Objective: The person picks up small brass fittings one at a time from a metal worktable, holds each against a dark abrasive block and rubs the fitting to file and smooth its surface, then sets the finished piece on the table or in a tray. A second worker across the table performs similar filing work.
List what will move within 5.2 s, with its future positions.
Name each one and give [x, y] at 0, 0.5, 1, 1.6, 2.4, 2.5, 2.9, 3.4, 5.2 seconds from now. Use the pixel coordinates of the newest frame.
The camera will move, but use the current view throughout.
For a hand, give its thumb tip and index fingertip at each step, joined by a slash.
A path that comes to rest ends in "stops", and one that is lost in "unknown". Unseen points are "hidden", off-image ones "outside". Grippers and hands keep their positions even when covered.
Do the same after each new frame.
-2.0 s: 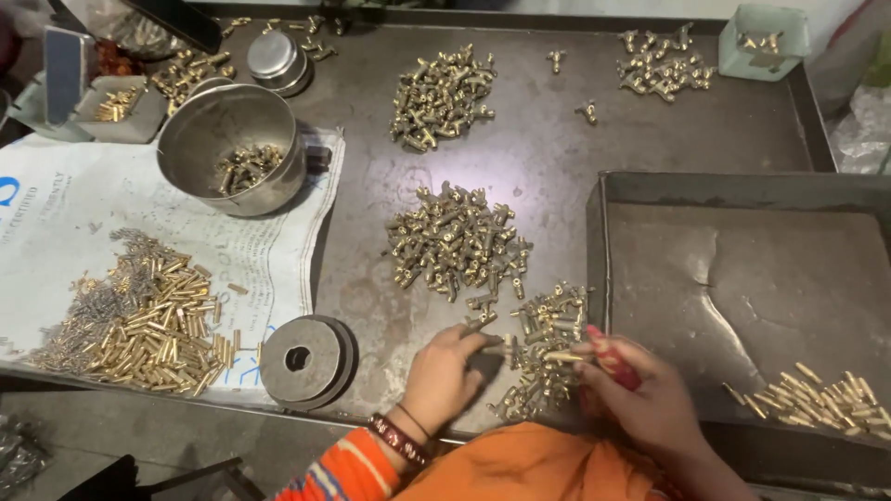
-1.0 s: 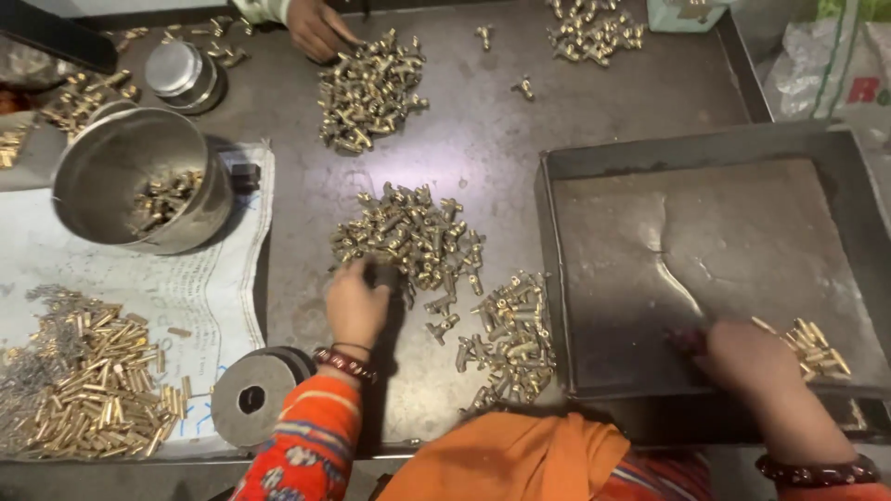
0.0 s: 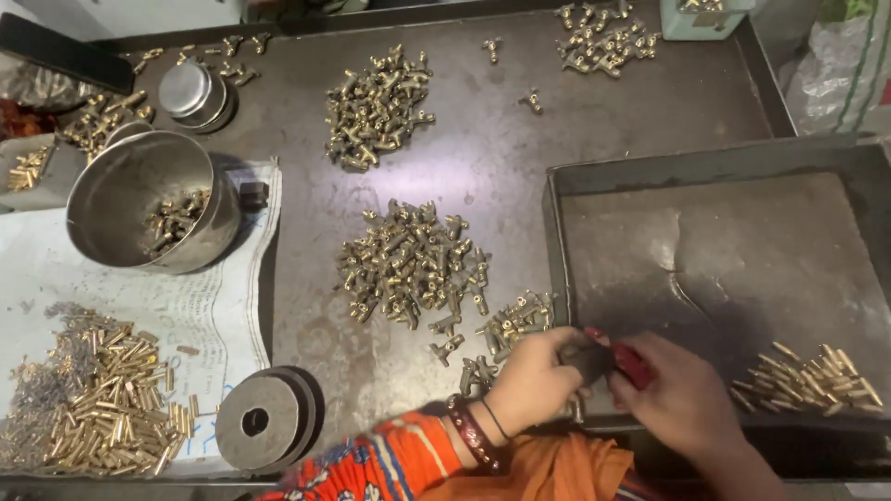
red-handled hand tool: [626, 362] [618, 371] [586, 370] [587, 344] [595, 366] [608, 352] [614, 338] [561, 371] hidden
dark abrasive block: [588, 359] [552, 361] [533, 366] [533, 353] [495, 344] [491, 342] [473, 338] [504, 399] hidden
brass pin: hidden hidden hidden hidden [553, 369] [566, 354] [555, 335] hidden hidden
left hand: [597, 361]/[601, 352] [567, 355]/[579, 361] [542, 361]/[549, 361] [541, 350]/[553, 318] [474, 381]/[477, 364] [474, 378]/[477, 360] [478, 346]/[490, 316] [516, 393]/[516, 323] [385, 252]/[392, 208]
right hand: [607, 378]/[614, 352] [601, 366]/[608, 336] [581, 371]/[579, 353] [572, 353]/[556, 333] [579, 375]/[567, 361] [589, 364]/[578, 349] [580, 344]/[570, 326] [543, 378]/[537, 341] outside

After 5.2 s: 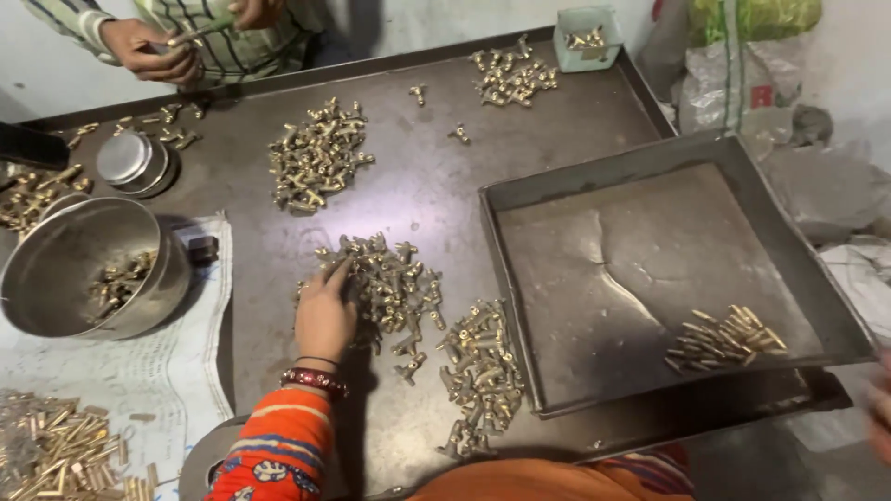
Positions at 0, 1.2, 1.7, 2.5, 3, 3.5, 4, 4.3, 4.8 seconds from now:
red-handled hand tool: hidden [532, 432] [577, 361] [537, 362] [484, 381] [618, 322] [708, 312] [706, 316] [631, 326]
dark abrasive block: hidden [484, 430] [470, 412] [412, 382] [440, 390] [470, 380] [504, 369] [514, 390] [504, 383]
left hand: [348, 299]/[349, 256] [490, 419]/[498, 416] [479, 401]/[492, 393] [409, 390]/[407, 357] [452, 390]/[448, 355] [380, 300]/[388, 284] [493, 377]/[523, 348] [507, 402]/[535, 382] [505, 398]/[518, 357]
right hand: [843, 382]/[845, 369] [527, 427]/[518, 402] [561, 370]/[542, 342] [521, 380]/[512, 369] [474, 380]/[465, 362] [604, 330]/[597, 308] [711, 314]/[723, 316] [718, 336]/[716, 330] [618, 321]/[616, 313]

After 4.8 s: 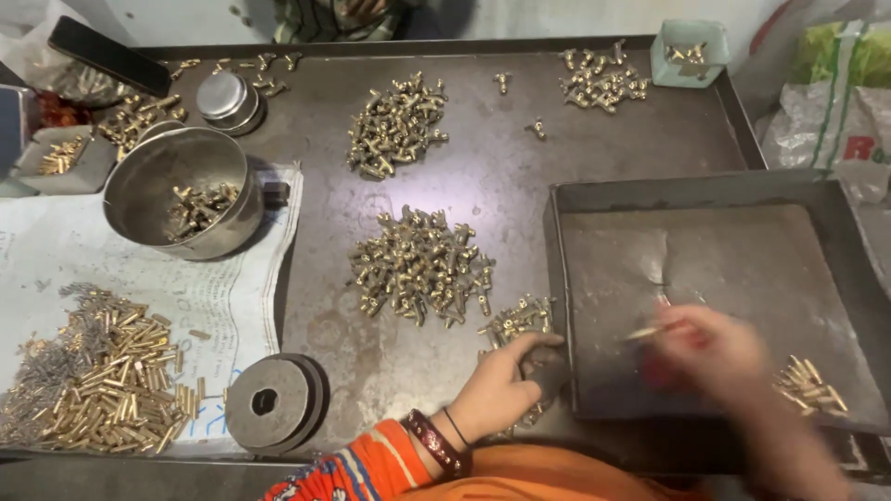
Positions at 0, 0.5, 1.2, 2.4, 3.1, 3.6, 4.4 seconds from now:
red-handled hand tool: [675, 345] [601, 385] [610, 359] [621, 369] [548, 397] [637, 379] [578, 390]
dark abrasive block: [544, 367] [541, 371] [531, 365] [476, 366] [500, 371] [451, 236] [541, 379]
left hand: [544, 382]/[564, 346] [552, 367]/[565, 357] [541, 364]/[553, 335] [476, 370]/[468, 354] [499, 372]/[514, 367] [441, 235]/[443, 221] [552, 382]/[559, 372]
right hand: [663, 338]/[661, 330] [585, 381]/[590, 350] [594, 365]/[577, 342] [593, 374]/[583, 357] [552, 389]/[537, 366] [612, 383]/[614, 356] [571, 389]/[571, 366]

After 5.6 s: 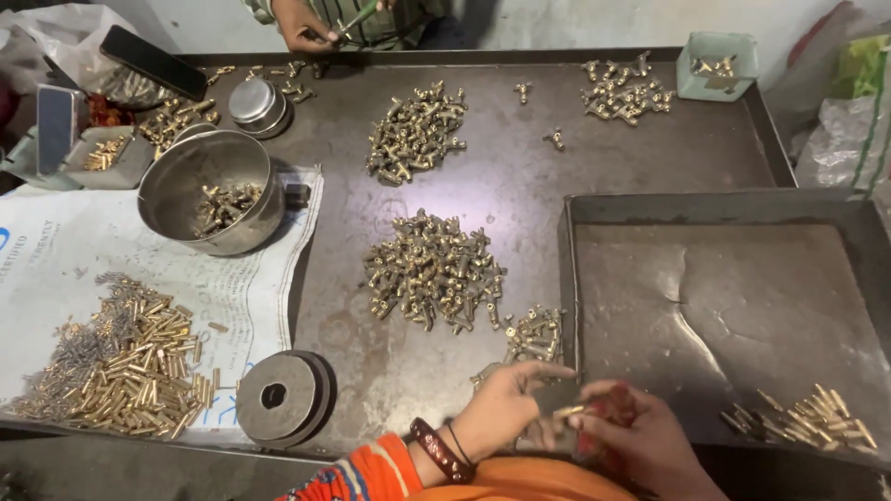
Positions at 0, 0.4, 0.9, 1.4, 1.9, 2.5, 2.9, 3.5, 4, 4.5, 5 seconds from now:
red-handled hand tool: [610, 411] [633, 404] [597, 392] [583, 408] [711, 386] [752, 372] [600, 415] [654, 392] [602, 407] [618, 379] [582, 349]
dark abrasive block: [554, 397] [521, 340] [527, 388] [541, 413] [543, 405] [545, 396] [531, 396] [498, 368] [542, 406] [512, 351] [511, 361]
brass pin: [568, 412] [584, 401] [564, 376] hidden hidden hidden hidden hidden hidden hidden hidden
brass fitting: hidden hidden [551, 373] [550, 394] hidden hidden hidden hidden hidden hidden hidden
brass pin: hidden hidden hidden hidden hidden hidden hidden hidden hidden [566, 369] [542, 347]
left hand: [559, 395]/[573, 378] [515, 345]/[502, 344] [520, 390]/[538, 359] [537, 416]/[550, 383] [451, 248]/[465, 235] [555, 405]/[577, 397] [540, 395]/[552, 388] [513, 364]/[522, 370] [548, 410]/[564, 366] [516, 358]/[506, 347] [510, 366]/[515, 345]
right hand: [588, 419]/[577, 398] [609, 407]/[600, 391] [579, 391]/[577, 362] [566, 405]/[563, 375] [690, 383]/[696, 361] [735, 366]/[747, 362] [584, 410]/[582, 385] [639, 373]/[631, 361] [566, 425]/[555, 393] [588, 380]/[584, 367] [561, 353]/[558, 339]

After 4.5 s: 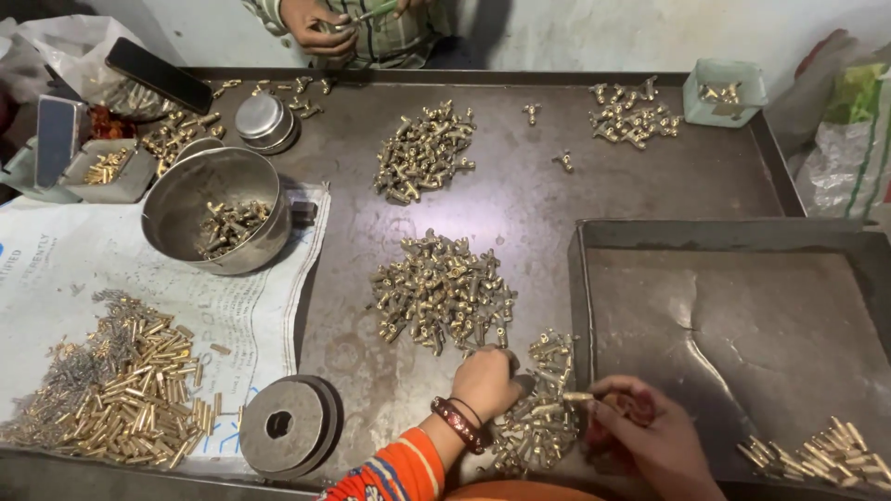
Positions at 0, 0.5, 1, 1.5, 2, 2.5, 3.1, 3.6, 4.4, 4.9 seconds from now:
red-handled hand tool: [629, 408] [593, 377] [573, 392] [825, 407] [750, 427] [598, 417] [615, 430] [635, 407] [584, 419] [567, 435]
dark abrasive block: [519, 376] [522, 389] [519, 406] [391, 283] [522, 382] [548, 418] [534, 411] [468, 363] [498, 396] [503, 392]
brass pin: [576, 397] [552, 374] hidden hidden hidden hidden hidden hidden hidden hidden
brass fitting: hidden hidden hidden hidden hidden [575, 399] [563, 410] [500, 362] hidden hidden
left hand: [524, 383]/[513, 371] [520, 394]/[526, 373] [526, 403]/[523, 382] [399, 293]/[400, 278] [513, 390]/[538, 367] [535, 428]/[566, 396] [544, 408]/[556, 401] [476, 342]/[490, 349] [491, 403]/[510, 386] [512, 390]/[523, 393]
right hand: [600, 408]/[594, 394] [572, 381]/[568, 366] [556, 404]/[544, 373] [788, 395]/[783, 388] [752, 429]/[771, 441] [590, 404]/[578, 403] [589, 419]/[594, 393] [617, 383]/[609, 371] [561, 418]/[557, 401] [559, 434]/[542, 399]

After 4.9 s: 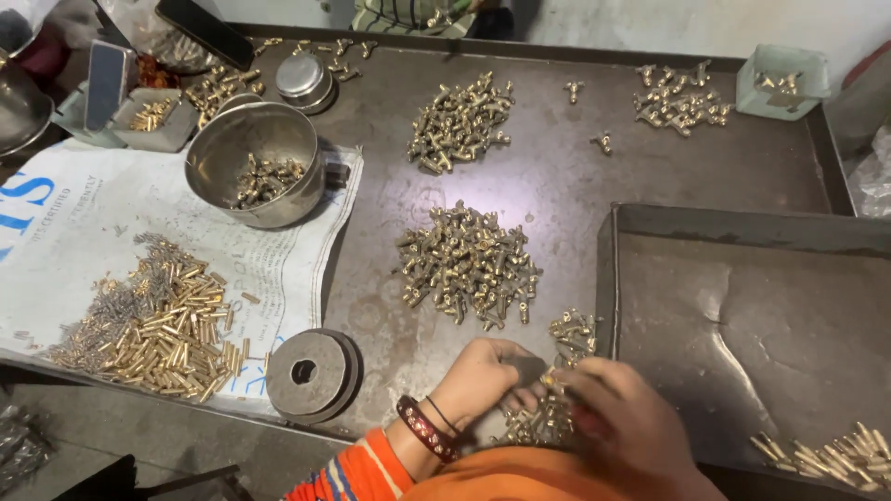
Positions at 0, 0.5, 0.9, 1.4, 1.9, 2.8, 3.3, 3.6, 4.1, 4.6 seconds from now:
red-handled hand tool: [586, 416] [714, 384] [769, 448] [685, 406] [630, 416] [632, 407] [634, 404] [610, 421] [595, 423] [757, 392]
dark abrasive block: [523, 369] [453, 223] [568, 386] [574, 392] [573, 385] [548, 372] [518, 380] [543, 392] [544, 390] [445, 235]
left hand: [533, 367]/[543, 372] [455, 232]/[454, 216] [577, 391]/[597, 385] [580, 398]/[592, 375] [584, 380]/[592, 385] [546, 389]/[572, 351] [515, 377]/[521, 368] [537, 397]/[557, 390] [534, 397]/[560, 387] [444, 249]/[449, 225]
right hand: [577, 414]/[564, 378] [721, 380]/[713, 358] [757, 446]/[782, 452] [670, 408]/[668, 385] [616, 406]/[622, 376] [608, 393]/[592, 373] [607, 399]/[598, 380] [588, 413]/[591, 390] [588, 423]/[579, 400] [746, 375]/[749, 354]

